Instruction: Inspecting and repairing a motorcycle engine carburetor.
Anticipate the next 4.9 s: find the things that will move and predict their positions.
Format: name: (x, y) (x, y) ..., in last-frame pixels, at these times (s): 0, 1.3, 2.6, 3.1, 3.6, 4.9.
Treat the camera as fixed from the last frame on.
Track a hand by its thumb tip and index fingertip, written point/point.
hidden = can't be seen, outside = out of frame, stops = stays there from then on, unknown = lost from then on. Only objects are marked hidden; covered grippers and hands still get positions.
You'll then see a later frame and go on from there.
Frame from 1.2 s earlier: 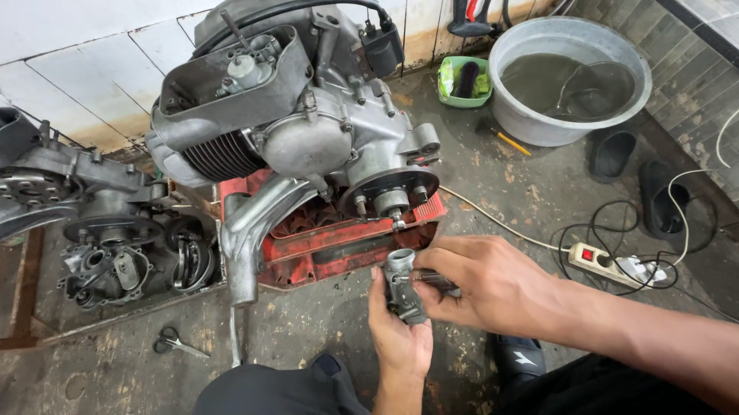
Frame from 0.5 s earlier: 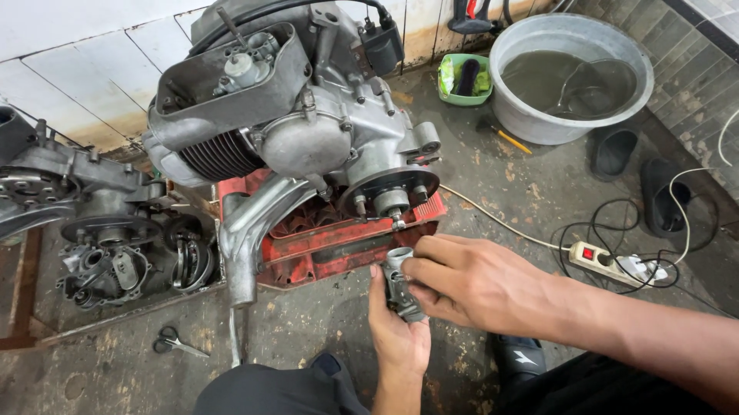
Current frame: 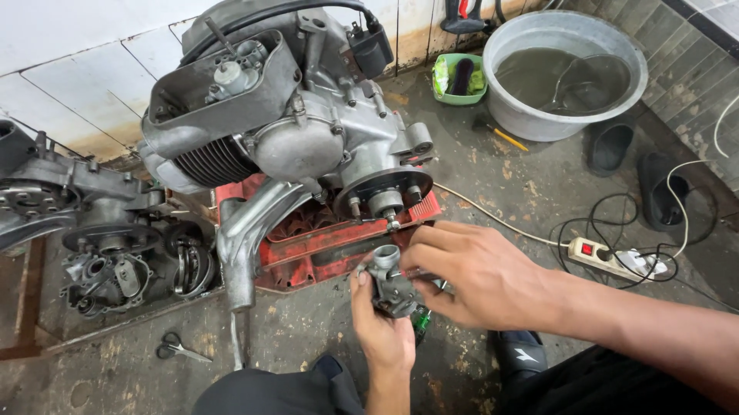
silver metal carburetor: (391, 284) (371, 277) (378, 286) (392, 295) (411, 276) (422, 299)
small screwdriver with red and black handle: (420, 274) (429, 263) (439, 248) (432, 267) (454, 280) (453, 290)
left hand: (365, 278)/(379, 255) (385, 287)/(351, 259) (352, 283)/(338, 247) (362, 282)/(374, 256) (336, 277)/(376, 251) (417, 294)/(410, 250)
right hand: (424, 289)/(411, 271) (424, 283)/(432, 254) (418, 264)/(393, 237) (415, 306)/(379, 241) (428, 294)/(411, 247) (453, 296)/(397, 257)

